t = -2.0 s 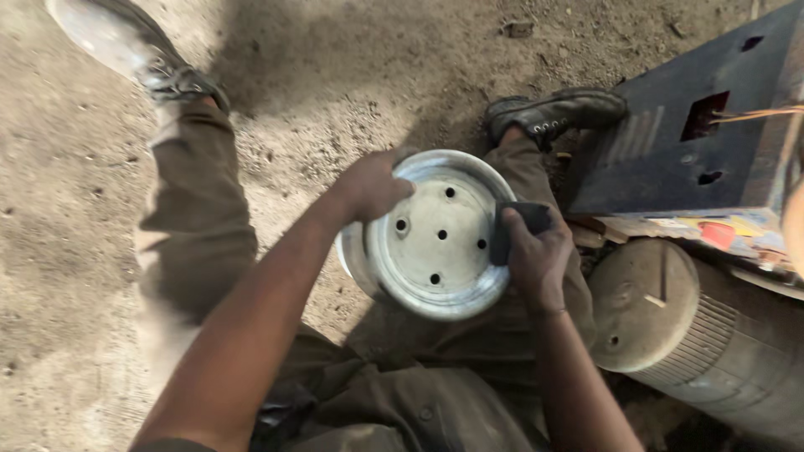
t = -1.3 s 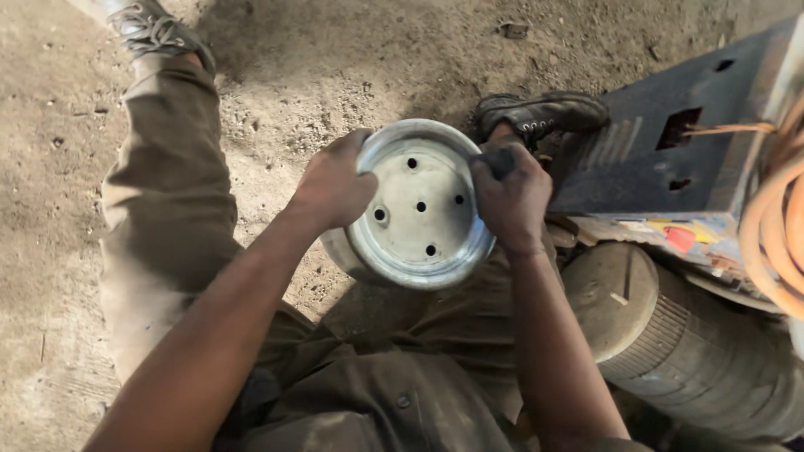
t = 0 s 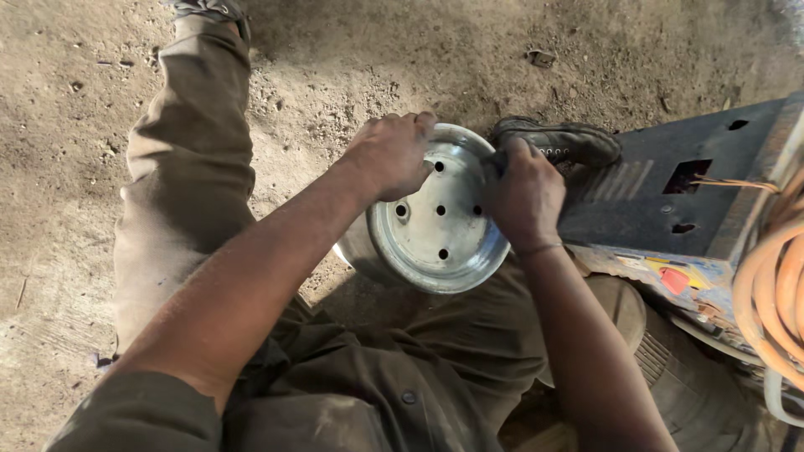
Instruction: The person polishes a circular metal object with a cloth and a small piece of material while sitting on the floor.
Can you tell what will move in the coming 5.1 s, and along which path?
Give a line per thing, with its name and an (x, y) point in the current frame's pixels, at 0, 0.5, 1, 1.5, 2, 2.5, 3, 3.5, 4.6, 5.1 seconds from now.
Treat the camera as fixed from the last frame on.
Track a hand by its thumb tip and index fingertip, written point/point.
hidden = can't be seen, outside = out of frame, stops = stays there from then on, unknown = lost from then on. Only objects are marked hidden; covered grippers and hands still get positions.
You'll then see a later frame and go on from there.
dark piece of sandpaper: (500, 161) (471, 142) (471, 146) (492, 155) (453, 145) (486, 146) (505, 158) (504, 159) (512, 181) (488, 162)
left hand: (421, 166)/(420, 119) (423, 166)/(417, 126) (420, 166)/(417, 131) (417, 160)/(425, 121) (416, 166)/(419, 139) (429, 171)/(428, 125) (429, 175)/(427, 129) stops
right hand: (473, 156)/(491, 146) (472, 144)/(487, 142) (462, 142)/(475, 138) (466, 151)/(481, 140) (460, 145)/(472, 142) (480, 154)/(501, 149) (481, 159)/(499, 155) (477, 155)/(500, 160) (491, 172)/(510, 168) (497, 166)/(505, 163)

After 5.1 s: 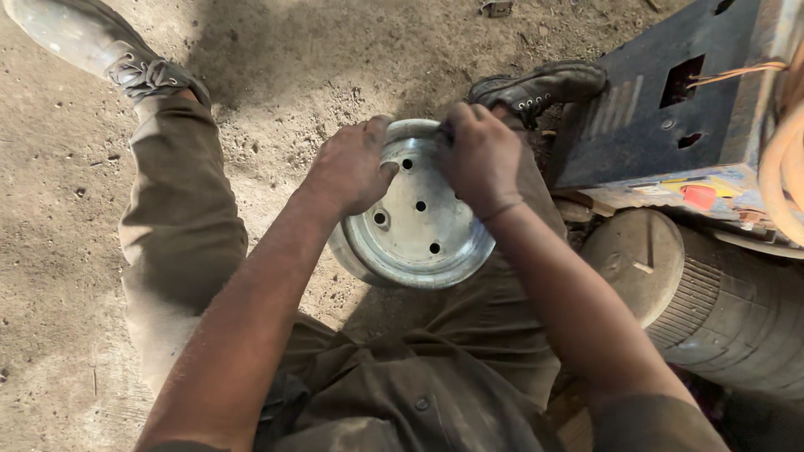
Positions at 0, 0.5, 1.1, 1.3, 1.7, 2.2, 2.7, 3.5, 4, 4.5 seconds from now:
dark piece of sandpaper: (446, 132) (460, 137) (418, 142) (445, 141) (445, 139) (422, 141) (442, 141) (423, 143) (423, 144) (442, 145)
right hand: (457, 134)/(464, 127) (445, 145)/(460, 136) (428, 140)/(436, 133) (425, 142)/(433, 131) (426, 136)/(438, 130) (429, 146)/(435, 134) (422, 139)/(433, 132) (429, 148)/(436, 140) (421, 150)/(430, 142) (425, 147)/(436, 140)

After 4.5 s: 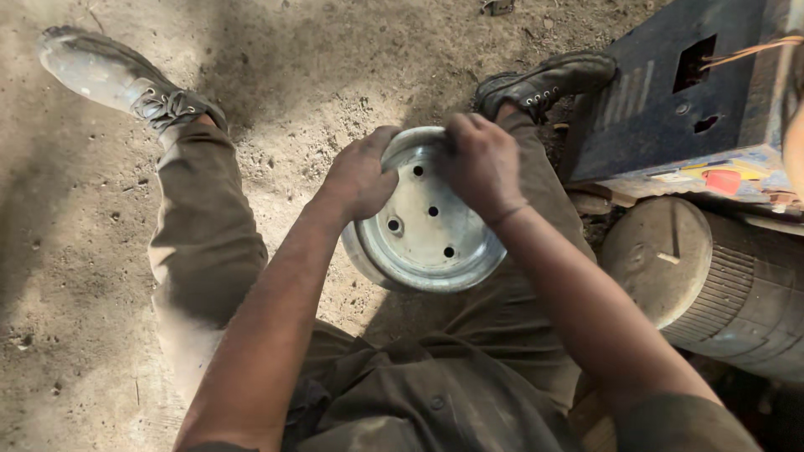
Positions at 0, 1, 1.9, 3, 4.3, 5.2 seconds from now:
silver metal wheel rim: (431, 211) (429, 207) (448, 203) stops
dark piece of sandpaper: (447, 144) (449, 132) (433, 216) (442, 227) stops
left hand: (392, 172)/(396, 127) (374, 138)/(389, 134) (422, 226)/(425, 212) (426, 227)/(430, 195) (435, 231)/(432, 219) (426, 238)/(434, 224)
right hand: (431, 148)/(441, 140) (422, 136)/(436, 136) (437, 231)/(438, 206) (441, 231)/(459, 171) (444, 239)/(454, 229) (431, 251)/(438, 218)

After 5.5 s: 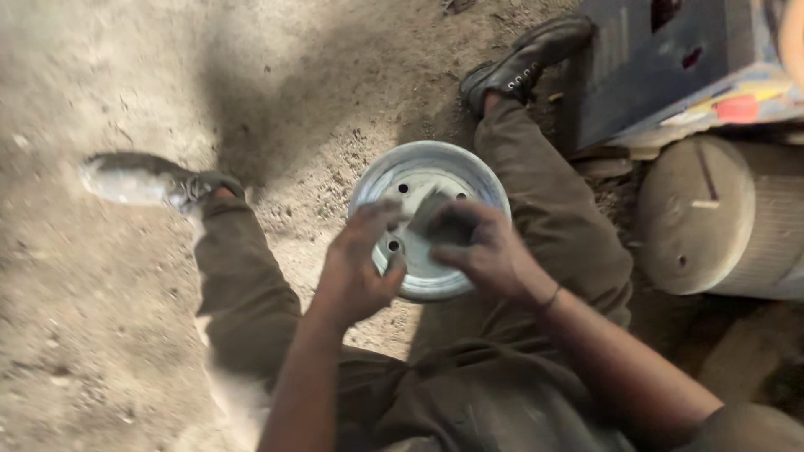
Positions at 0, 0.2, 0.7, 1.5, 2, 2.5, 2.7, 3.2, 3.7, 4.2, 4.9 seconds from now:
silver metal wheel rim: (428, 221) (428, 221) (407, 219) (408, 219) (409, 218) (412, 220) (411, 219) (412, 222) stops
dark piece of sandpaper: (441, 218) (488, 183) (455, 173) (461, 171) (457, 151) (440, 142) (457, 148) (431, 144) (452, 141) (452, 134) (460, 140)
left hand: (398, 255)/(401, 218) (371, 185)/(354, 151) (369, 153)/(368, 147) (371, 153)/(369, 149) (374, 152)/(373, 152) (375, 156)/(373, 152) (373, 154)/(372, 154) (376, 163)/(374, 156) (378, 160)/(378, 156) (380, 160)/(378, 152) (381, 160)/(379, 147)
right hand: (434, 253)/(427, 228) (465, 203)/(476, 186) (449, 188)/(442, 174) (442, 175)/(440, 173) (443, 172)/(440, 167) (439, 166)/(437, 159) (437, 166)/(435, 162) (435, 164)/(434, 154) (433, 163)/(431, 155) (435, 161)/(432, 157) (441, 164)/(440, 155)

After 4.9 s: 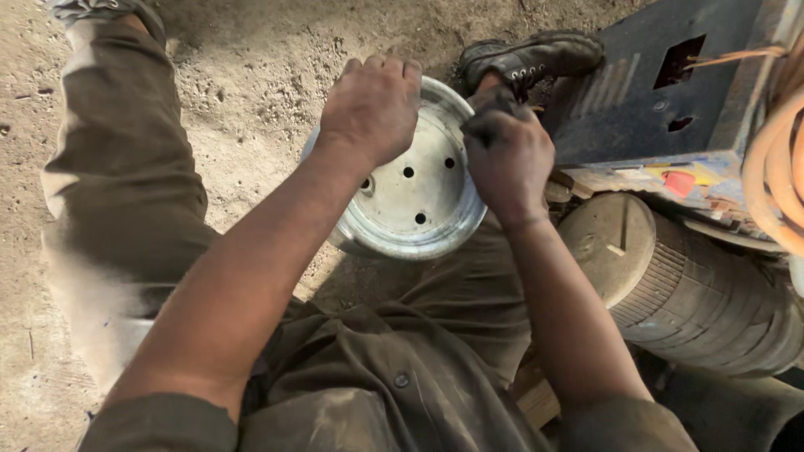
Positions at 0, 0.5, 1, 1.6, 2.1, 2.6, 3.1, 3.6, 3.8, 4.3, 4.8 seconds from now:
dark piece of sandpaper: (491, 113) (468, 105) (492, 113) (481, 108) (496, 125) (486, 108) (469, 107) (467, 101) (431, 85) (442, 87) (444, 82)
left hand: (402, 92)/(402, 77) (406, 95)/(407, 77) (407, 95)/(407, 76) (409, 94)/(413, 73) (407, 99)/(408, 78) (411, 98)/(415, 73) (397, 108)/(416, 75) (381, 123)/(408, 75) (380, 122)/(407, 80) (380, 121)/(407, 80) (390, 84)/(415, 81)
right hand: (460, 128)/(464, 118) (462, 125)/(466, 115) (466, 128)/(466, 121) (469, 128)/(473, 123) (469, 130)/(468, 125) (468, 132)/(471, 125) (459, 128)/(461, 120) (447, 116)/(445, 107) (432, 106)/(430, 101) (424, 108)/(424, 102) (425, 107)/(422, 100)

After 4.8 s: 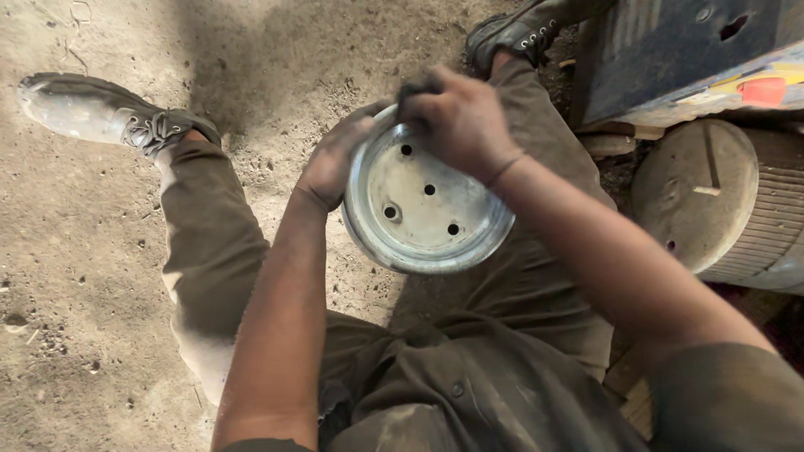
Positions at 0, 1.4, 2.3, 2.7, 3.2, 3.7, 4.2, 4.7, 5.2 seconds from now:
silver metal wheel rim: (428, 190) (428, 192) (430, 195) (428, 195) (427, 196) (447, 182) (468, 169) (426, 186) (445, 188)
dark piece of sandpaper: (416, 98) (411, 99) (419, 105) (413, 107) (394, 117) (424, 99) (479, 75) (408, 106) (485, 127)
left hand: (366, 124)/(395, 106) (356, 112)/(394, 113) (358, 115)/(397, 119) (357, 114)/(395, 116) (360, 111)/(401, 116) (379, 98)/(415, 98) (402, 94)/(422, 91) (358, 113)/(384, 121) (379, 155)/(370, 139)
right hand: (408, 127)/(402, 123) (407, 130)/(401, 124) (406, 135)/(403, 131) (402, 137)/(396, 132) (398, 139)/(392, 134) (406, 129)/(405, 123) (451, 99)/(452, 92) (403, 125)/(400, 121) (469, 137)/(473, 127)

